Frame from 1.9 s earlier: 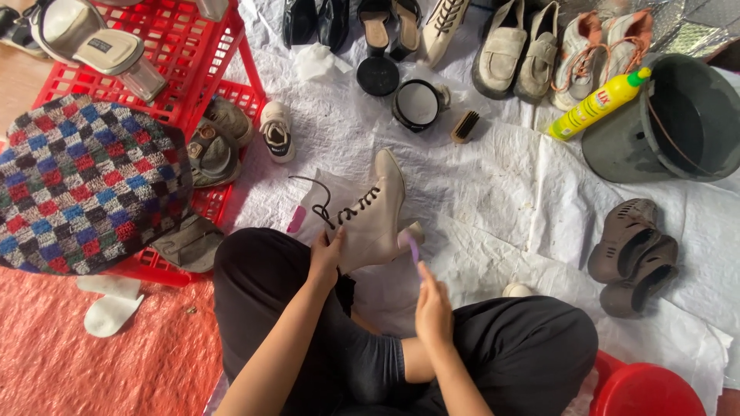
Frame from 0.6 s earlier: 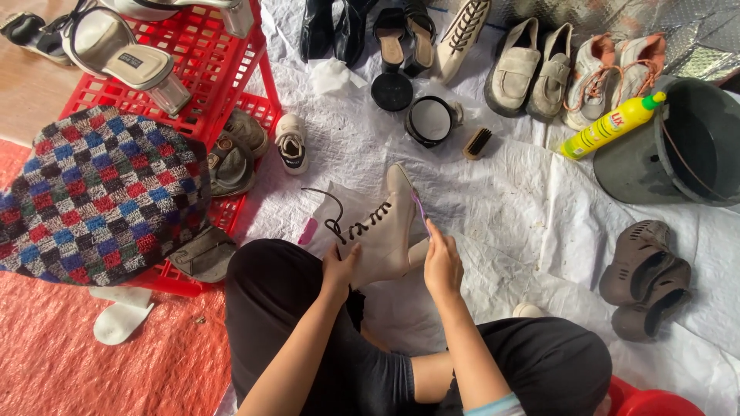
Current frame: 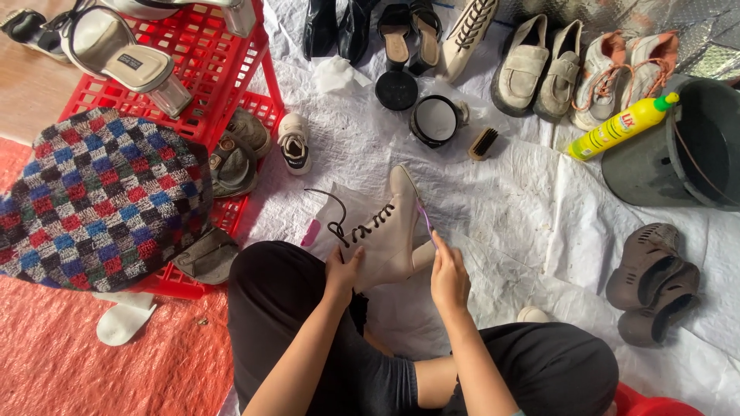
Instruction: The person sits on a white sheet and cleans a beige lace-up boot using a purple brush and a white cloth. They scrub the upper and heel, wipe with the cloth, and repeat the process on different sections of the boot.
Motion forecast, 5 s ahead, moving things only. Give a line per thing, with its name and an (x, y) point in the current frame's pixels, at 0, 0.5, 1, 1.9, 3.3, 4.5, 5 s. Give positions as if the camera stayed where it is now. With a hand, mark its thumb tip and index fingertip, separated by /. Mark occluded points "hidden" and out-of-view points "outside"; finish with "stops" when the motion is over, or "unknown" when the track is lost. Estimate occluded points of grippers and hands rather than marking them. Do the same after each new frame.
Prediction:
beige lace-up heeled boot: (386, 237) (388, 236) (387, 236) (388, 237) (418, 242) (422, 249) (425, 249)
purple toothbrush: (428, 223) (417, 187) (414, 185) (422, 209) (490, 256) (493, 238) (487, 250)
left hand: (366, 242)/(351, 237) (367, 242)/(348, 238) (364, 242)/(349, 237) (367, 240)/(343, 239) (378, 270)/(378, 261) (379, 282)/(381, 270) (379, 283)/(383, 269)
right hand: (438, 254)/(434, 235) (428, 206)/(420, 194) (427, 201)/(419, 190) (433, 244)/(428, 225) (492, 288)/(489, 289) (499, 268)/(504, 266) (486, 270)/(493, 267)

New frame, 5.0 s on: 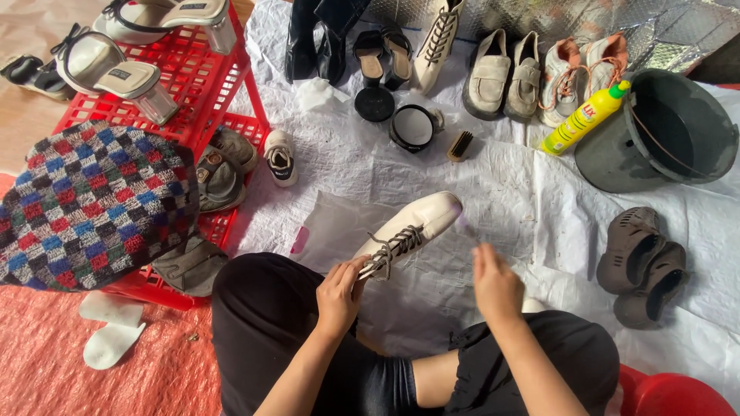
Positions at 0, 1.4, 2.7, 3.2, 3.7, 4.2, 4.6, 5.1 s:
beige lace-up heeled boot: (407, 235) (388, 226) (386, 224) (370, 240) stops
purple toothbrush: (469, 233) (449, 195) (457, 247) (467, 191) (440, 177) stops
small white cloth: (438, 118) (438, 118) (438, 118) (438, 118) (438, 118) (438, 122) (442, 129) (451, 144)
left hand: (366, 273)/(368, 257) (351, 264)/(351, 253) (345, 262)/(348, 249) (340, 249)/(339, 262) (339, 248)/(339, 249) (340, 252)/(336, 251) (340, 248)/(337, 248) (342, 246)/(339, 245)
right hand: (471, 253)/(477, 250) (465, 216)/(465, 218) (475, 269)/(472, 272) (474, 215)/(477, 216) (449, 175)/(460, 170) (446, 132)/(447, 131) (450, 138)/(456, 134) (457, 160)/(467, 148)

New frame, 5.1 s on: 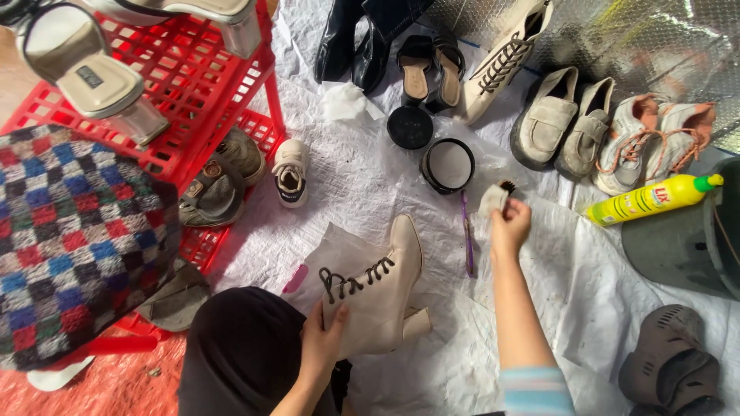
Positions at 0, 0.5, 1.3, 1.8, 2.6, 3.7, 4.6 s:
beige lace-up heeled boot: (373, 296) (385, 311) (384, 327) (384, 317) (380, 316) (381, 314) (375, 312)
small white cloth: (494, 200) (458, 338) (418, 331) (427, 278) (408, 293) (429, 260) (400, 299)
left hand: (346, 304)/(343, 295) (357, 317)/(343, 298) (360, 324)/(342, 304) (356, 313)/(332, 298) (350, 311)/(327, 302) (350, 311)/(330, 297) (348, 306)/(329, 294)
right hand: (493, 213)/(507, 202) (459, 331)/(469, 318) (401, 324)/(411, 314) (424, 272)/(424, 267) (410, 296)/(408, 292) (430, 255)/(432, 251) (396, 295)/(393, 296)

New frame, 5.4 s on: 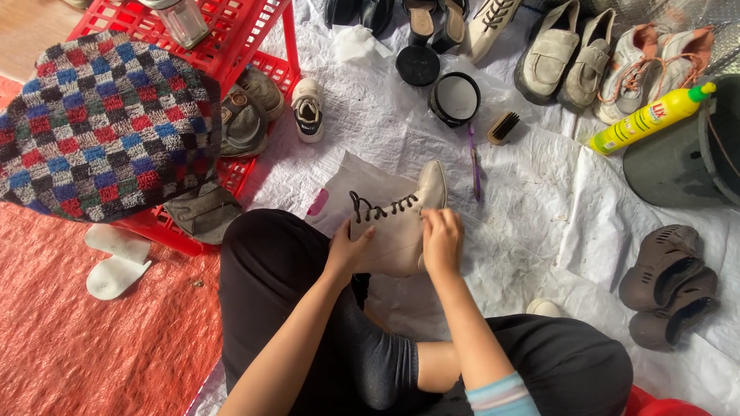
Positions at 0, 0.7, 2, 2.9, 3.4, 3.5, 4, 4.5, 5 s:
small white cloth: (423, 216) (417, 252) (423, 260) (430, 261) (441, 257) (424, 259) (440, 258) (418, 265) (434, 261)
right hand: (425, 221)/(423, 217) (416, 263)/(415, 259) (425, 270)/(421, 260) (430, 269)/(429, 258) (442, 261)/(443, 253) (425, 266)/(423, 257) (441, 262)/(445, 253) (415, 272)/(418, 265) (435, 260)/(438, 256)

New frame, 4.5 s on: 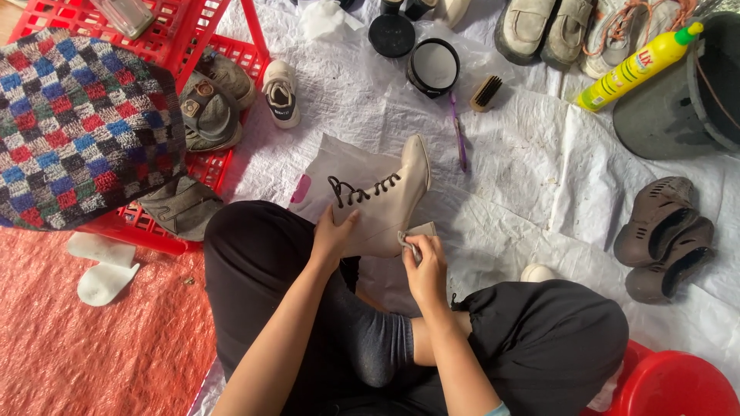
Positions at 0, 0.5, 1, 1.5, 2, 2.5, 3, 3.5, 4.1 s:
beige lace-up heeled boot: (385, 207) (382, 206) (382, 206) (385, 202) (384, 206) (390, 201) (407, 216) (402, 255) (397, 259)
small white cloth: (408, 243) (425, 237) (405, 238) (421, 154) (403, 143) (451, 274) (482, 239) (438, 218) (391, 241)
left hand: (360, 207)/(338, 199) (359, 208)/(335, 201) (356, 209)/(332, 205) (361, 207)/(338, 197) (357, 211)/(338, 200) (365, 205)/(352, 192) (386, 254)/(406, 236) (411, 300)/(418, 286) (408, 300)/(415, 287)
right hand: (406, 250)/(407, 243) (425, 236)/(428, 232) (403, 242)/(403, 238) (424, 159)/(423, 156) (401, 146)/(402, 148) (456, 273)/(456, 266) (485, 240)/(488, 234) (442, 217)/(440, 211) (393, 252)/(385, 244)

